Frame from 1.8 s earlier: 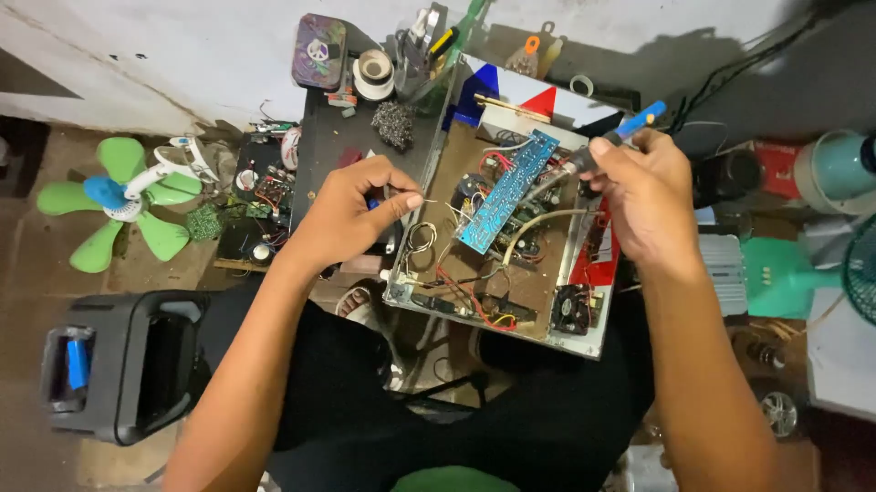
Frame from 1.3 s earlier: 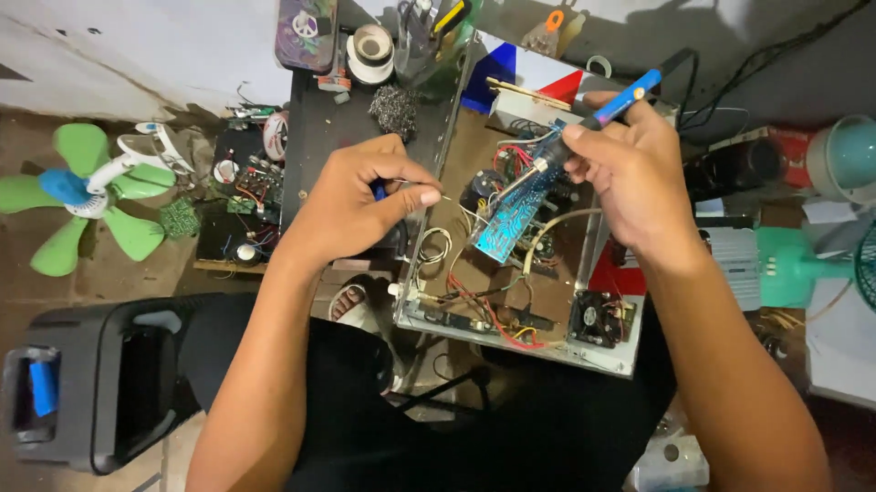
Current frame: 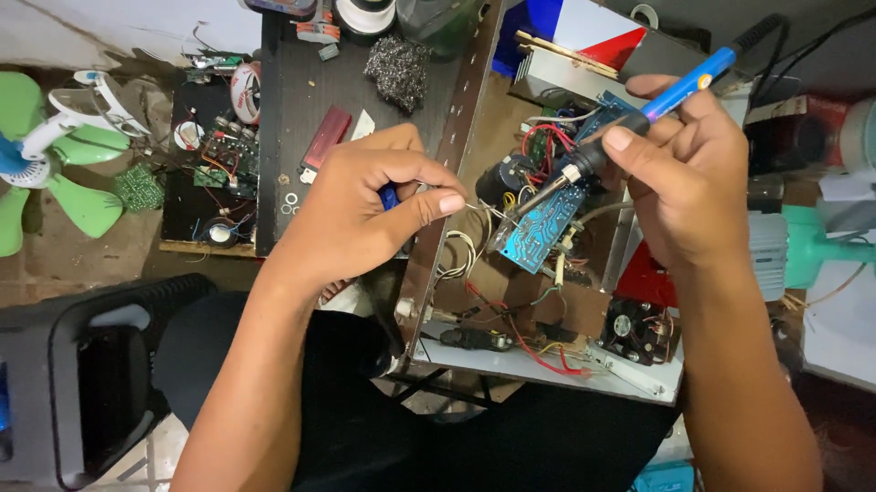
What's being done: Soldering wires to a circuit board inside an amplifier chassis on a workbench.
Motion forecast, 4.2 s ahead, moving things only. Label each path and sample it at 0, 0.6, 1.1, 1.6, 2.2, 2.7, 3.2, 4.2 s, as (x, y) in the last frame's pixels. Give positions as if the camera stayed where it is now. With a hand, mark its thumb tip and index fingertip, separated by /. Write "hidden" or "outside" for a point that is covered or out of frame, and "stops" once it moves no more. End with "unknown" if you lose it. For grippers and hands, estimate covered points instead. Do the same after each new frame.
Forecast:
solder wire with blue spool: (465, 204) (481, 210) (490, 208) (492, 211) (479, 218) stops
left hand: (462, 197)/(466, 202) (476, 209)/(478, 216) (484, 207)/(483, 216) (485, 206)/(480, 217) (479, 197)/(467, 205) stops

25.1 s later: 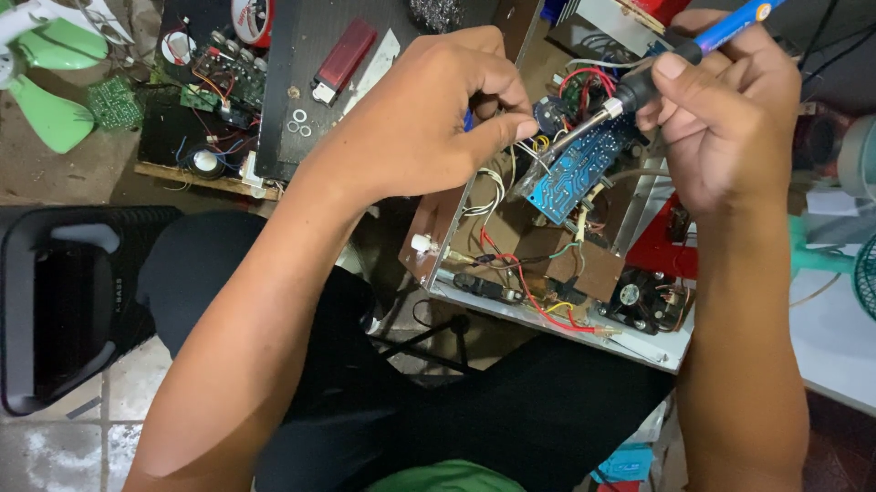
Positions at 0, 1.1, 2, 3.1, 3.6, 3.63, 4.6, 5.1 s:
blue-handled soldering iron: (658, 72) (657, 73) (657, 73) (658, 77) (667, 80) (665, 81) (685, 71) (677, 78)
solder wire with blue spool: (524, 148) (524, 146) (524, 148) (526, 147) (529, 147) (530, 146) (539, 145) (542, 144)
left hand: (530, 124)/(515, 130) (529, 125)/(515, 132) (528, 125)/(517, 131) (527, 125)/(515, 133) (531, 132)/(520, 133) (531, 133)/(523, 133) (525, 139)/(535, 146) (528, 140)/(534, 142)
right hand: (663, 69)/(680, 30) (661, 68)/(680, 30) (660, 69)/(678, 29) (661, 70)/(681, 31) (669, 76)/(686, 32) (669, 76)/(685, 33) (692, 62)/(706, 26) (686, 69)/(697, 35)

